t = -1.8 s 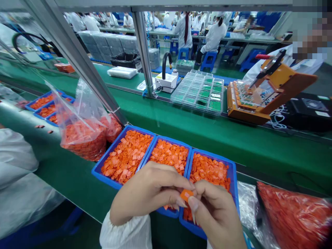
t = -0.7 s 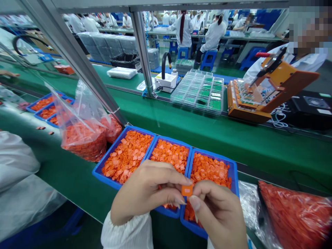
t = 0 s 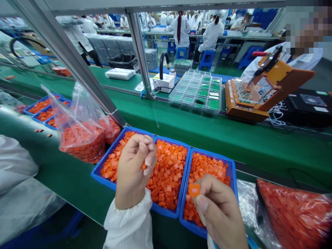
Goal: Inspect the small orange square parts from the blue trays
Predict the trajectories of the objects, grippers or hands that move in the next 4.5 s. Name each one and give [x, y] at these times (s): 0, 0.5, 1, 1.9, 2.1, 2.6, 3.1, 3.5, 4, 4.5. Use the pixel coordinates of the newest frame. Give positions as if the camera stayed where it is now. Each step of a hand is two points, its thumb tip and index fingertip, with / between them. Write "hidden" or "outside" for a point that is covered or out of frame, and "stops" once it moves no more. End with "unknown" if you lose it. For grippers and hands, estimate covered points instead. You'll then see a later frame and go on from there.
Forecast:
small orange square part: [144, 166] [145, 153] [146, 144] [145, 150] [166, 161] [185, 187] [188, 192] [191, 197] [191, 197] [190, 194]
left hand: [147, 141]/[147, 145] [147, 142]/[145, 145] [149, 151]/[138, 141] [146, 150]/[141, 145] [165, 160]/[168, 156] [194, 216]/[193, 184] [194, 213]/[199, 184] [195, 210]/[214, 189] [191, 206]/[214, 189] [191, 202]/[206, 191]
right hand: [197, 190]/[199, 205] [196, 191]/[199, 205] [191, 191]/[197, 208] [175, 188]/[172, 196] [185, 187]/[182, 190] [191, 201]/[193, 193] [191, 196]/[190, 199] [196, 193]/[190, 204] [195, 197]/[191, 211] [196, 189]/[195, 202]

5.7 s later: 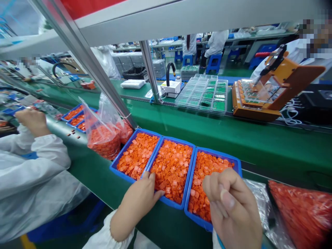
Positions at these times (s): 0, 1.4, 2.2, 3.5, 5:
left hand: [159, 188]/[154, 180] [161, 175]/[164, 178] [194, 174]/[201, 176] [208, 197]/[200, 178] [199, 189]/[201, 177]
right hand: [223, 182]/[222, 198] [221, 186]/[221, 197] [188, 161]/[183, 160] [194, 177]/[198, 194] [196, 177]/[200, 189]

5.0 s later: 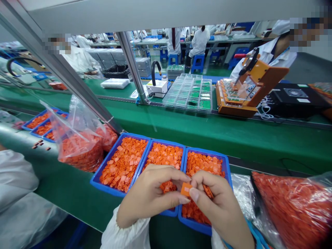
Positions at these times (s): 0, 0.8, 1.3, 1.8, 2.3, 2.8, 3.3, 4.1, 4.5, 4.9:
small orange square part: [187, 190] [173, 181] hidden hidden hidden hidden hidden hidden hidden hidden
handful of orange square parts: [208, 192] [203, 183] [197, 184] [191, 186] [188, 184] hidden hidden hidden hidden hidden
small orange square part: hidden hidden hidden hidden hidden [188, 175] [183, 181] [189, 184] [184, 177] [186, 188]
left hand: [192, 200]/[193, 186] [179, 188]/[178, 177] [194, 203]/[196, 182] [191, 193]/[193, 186] [186, 188]/[188, 185] [182, 172]/[189, 173] [186, 186]/[189, 177] [187, 189]/[191, 186] [183, 185]/[187, 189] [189, 197]/[185, 180]
right hand: [188, 187]/[193, 199] [199, 185]/[194, 179] [191, 177]/[187, 172] [192, 173]/[183, 172] [190, 173]/[186, 177] [191, 168]/[182, 171] [192, 169]/[188, 183] [194, 178]/[181, 182] [190, 181]/[179, 179] [192, 186]/[183, 181]

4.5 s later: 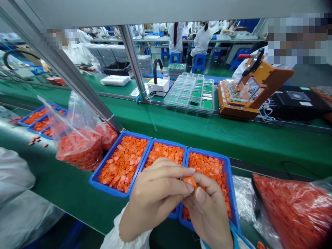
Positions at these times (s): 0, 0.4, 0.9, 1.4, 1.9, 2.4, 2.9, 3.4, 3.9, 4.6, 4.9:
small orange square part: [190, 182] [192, 193] [192, 196] [192, 197] [190, 196] [189, 196] [161, 163] hidden hidden hidden hidden
small orange square part: hidden hidden hidden hidden hidden hidden hidden hidden [184, 191] [190, 200] [190, 200]
left hand: [189, 190]/[194, 195] [196, 204]/[193, 186] [201, 214]/[191, 187] [199, 213]/[191, 187] [198, 210]/[192, 186] [197, 208]/[191, 187] [164, 168]/[159, 157] [184, 186]/[194, 186] [186, 200]/[182, 204] [206, 224]/[194, 189] [206, 224]/[197, 190]
right hand: [197, 187]/[184, 183] [198, 191]/[187, 185] [200, 193]/[189, 187] [201, 196]/[187, 189] [197, 194]/[186, 190] [196, 194]/[185, 192] [205, 171]/[191, 180] [200, 185]/[180, 169] [198, 196]/[178, 199] [200, 198]/[182, 192] [197, 199]/[179, 204]

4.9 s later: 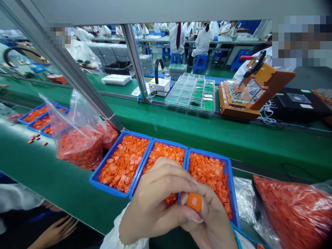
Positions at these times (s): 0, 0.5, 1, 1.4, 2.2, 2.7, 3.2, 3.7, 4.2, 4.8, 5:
small orange square part: [195, 202] [189, 193] hidden hidden hidden hidden hidden hidden hidden hidden hidden
small orange square part: hidden hidden hidden hidden [196, 192] [196, 197] [198, 200] stops
left hand: [212, 226]/[201, 192] [201, 212]/[191, 185] [196, 188]/[198, 179] [193, 187]/[200, 180] [200, 201]/[204, 186] [200, 213]/[204, 191] [200, 217]/[205, 194] stops
right hand: [202, 201]/[183, 205] [200, 184]/[183, 189] [217, 166]/[204, 159] [221, 167]/[205, 154] [201, 184]/[193, 194] [207, 193]/[195, 193] [209, 196]/[197, 196] [206, 195]/[197, 199] [205, 194]/[198, 200] [206, 196]/[199, 204] [205, 197]/[199, 203]

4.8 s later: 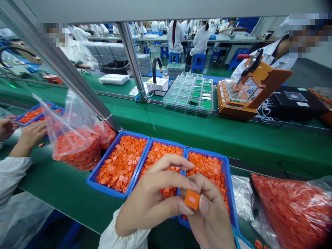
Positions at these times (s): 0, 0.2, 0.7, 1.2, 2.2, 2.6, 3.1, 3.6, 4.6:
handful of orange square parts: hidden hidden [201, 190] [200, 186] [198, 184] [199, 183] hidden hidden hidden
small orange square part: hidden hidden hidden hidden hidden hidden [195, 181] [198, 187] [199, 202]
left hand: [197, 215]/[200, 194] [197, 214]/[201, 193] [169, 175]/[170, 154] [197, 190]/[197, 186] [199, 190]/[200, 190] [197, 184]/[202, 184] [191, 179]/[202, 184] [198, 191]/[204, 193] [204, 217]/[207, 197]
right hand: [202, 195]/[196, 203] [200, 196]/[195, 202] [207, 165]/[205, 175] [216, 166]/[203, 159] [217, 166]/[203, 159] [212, 165]/[200, 158] [203, 185]/[199, 190] [197, 186]/[200, 213] [207, 204]/[196, 219]

